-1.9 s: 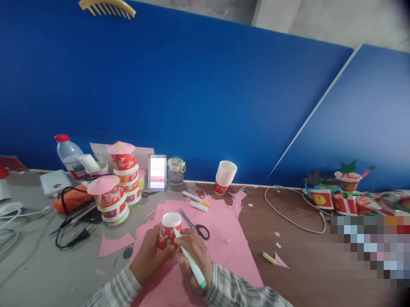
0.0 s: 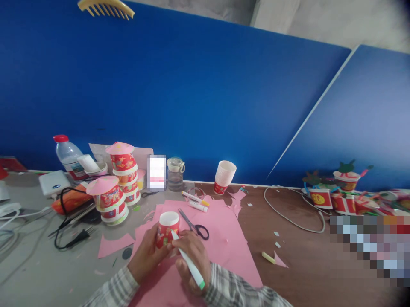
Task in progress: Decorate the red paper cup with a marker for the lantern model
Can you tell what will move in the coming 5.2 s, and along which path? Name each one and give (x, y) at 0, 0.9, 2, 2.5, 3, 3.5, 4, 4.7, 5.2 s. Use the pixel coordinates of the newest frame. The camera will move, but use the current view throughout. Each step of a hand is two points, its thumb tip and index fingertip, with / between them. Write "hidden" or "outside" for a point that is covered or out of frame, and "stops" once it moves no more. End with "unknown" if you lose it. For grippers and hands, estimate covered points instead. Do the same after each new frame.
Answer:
white marker with green end: (190, 263) (193, 260) (195, 256) (195, 248) (188, 262) (187, 265) (187, 261) (189, 260) (192, 254)
right hand: (177, 260)/(170, 245) (182, 253)/(176, 240) (185, 250)/(180, 237) (186, 242)/(182, 228) (176, 260)/(173, 239) (174, 264)/(171, 243) (174, 258)/(172, 239) (176, 256)/(174, 238) (179, 249)/(176, 234)

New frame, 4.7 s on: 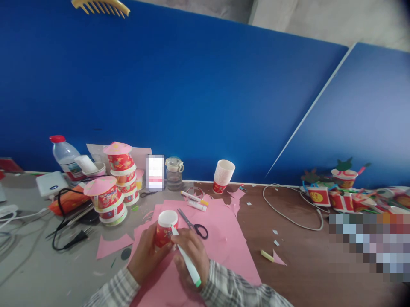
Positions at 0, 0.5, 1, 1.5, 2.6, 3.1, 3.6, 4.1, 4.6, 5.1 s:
white marker with green end: (188, 260) (190, 254) (192, 253) (186, 266) (191, 256) (193, 259) (192, 246) (184, 269) (186, 261) (185, 260)
right hand: (175, 256)/(172, 238) (177, 249)/(175, 234) (179, 248)/(176, 233) (172, 262)/(167, 245) (178, 249)/(173, 238) (180, 251)/(175, 238) (183, 243)/(181, 225) (172, 268)/(168, 245) (173, 260)/(169, 241) (172, 258)/(168, 241)

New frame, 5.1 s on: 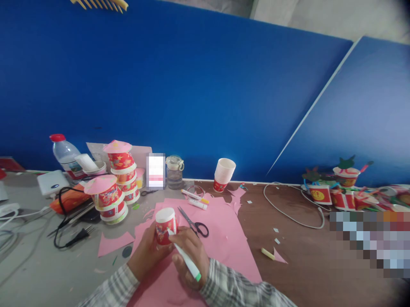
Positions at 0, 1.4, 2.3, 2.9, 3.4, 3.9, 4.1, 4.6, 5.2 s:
white marker with green end: (186, 258) (193, 254) (193, 245) (198, 238) (199, 233) (199, 231) (203, 229) (198, 229) (194, 234)
left hand: (173, 245)/(169, 224) (174, 249)/(156, 208) (173, 249)/(158, 210) (174, 247)/(166, 212) (174, 248)/(169, 217) (171, 247)/(164, 212) (171, 246)/(161, 210) (167, 241)/(161, 212) (167, 241)/(152, 210)
right hand: (173, 256)/(169, 239) (181, 244)/(172, 251) (184, 239)/(175, 231) (190, 230)/(182, 224) (190, 226)/(184, 222) (190, 221)/(185, 236) (196, 219)/(188, 229) (189, 223)/(188, 212) (185, 230)/(183, 218)

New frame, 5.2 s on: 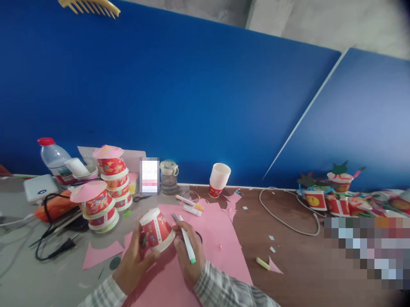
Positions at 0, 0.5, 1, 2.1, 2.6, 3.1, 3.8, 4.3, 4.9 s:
red patterned paper cup: (157, 230) (158, 232) (158, 233) (159, 231) (160, 230) (176, 212) stops
white marker with green end: (187, 243) (188, 242) (186, 246) (183, 223) (186, 222) (186, 237) (168, 242) stops
green marker cap: hidden hidden hidden hidden hidden (135, 239) (152, 241) (146, 238) (148, 239)
left hand: (159, 251)/(143, 217) (160, 257)/(139, 218) (158, 252)/(142, 219) (160, 251)/(142, 218) (159, 250)/(145, 217) (136, 244)/(138, 225) (151, 245)/(157, 235) (142, 243)/(153, 232) (143, 242)/(154, 230)
right hand: (178, 239)/(176, 226) (178, 241)/(178, 224) (175, 244)/(178, 225) (185, 233)/(178, 217) (185, 236)/(177, 222) (184, 243)/(184, 226) (173, 249)/(164, 239) stops

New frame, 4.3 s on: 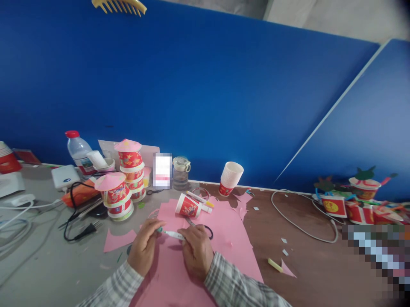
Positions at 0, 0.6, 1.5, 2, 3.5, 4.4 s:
red patterned paper cup: (188, 207) (188, 207) (188, 207) (188, 207) hidden (162, 226)
white marker with green end: (176, 235) (177, 235) (181, 227) (184, 217) (190, 221) (190, 221)
green marker cap: (160, 229) (161, 230) (171, 224) (176, 214) (176, 220) (176, 220)
white marker with yellow end: (197, 197) (197, 197) (197, 197) (197, 197) (200, 203) (186, 205)
yellow marker cap: (210, 205) (210, 205) (210, 205) hidden (220, 200) (222, 200)
right hand: (185, 241)/(176, 234) (186, 240)/(177, 235) (189, 235)/(183, 227) (193, 212)/(197, 196) (219, 202)/(215, 197) (198, 211)/(192, 203)

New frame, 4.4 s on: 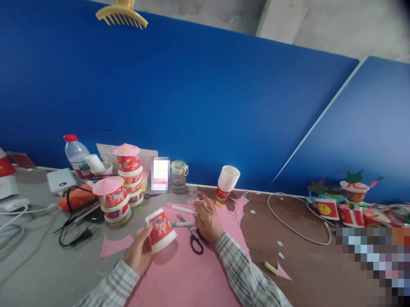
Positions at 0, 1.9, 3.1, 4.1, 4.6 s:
white marker with yellow end: (184, 209) (177, 267) (177, 265) (177, 268) (183, 265)
right hand: (195, 214)/(190, 206) (170, 256)/(168, 247) (169, 253)/(167, 252) (169, 254)/(165, 254) (173, 249)/(172, 247)

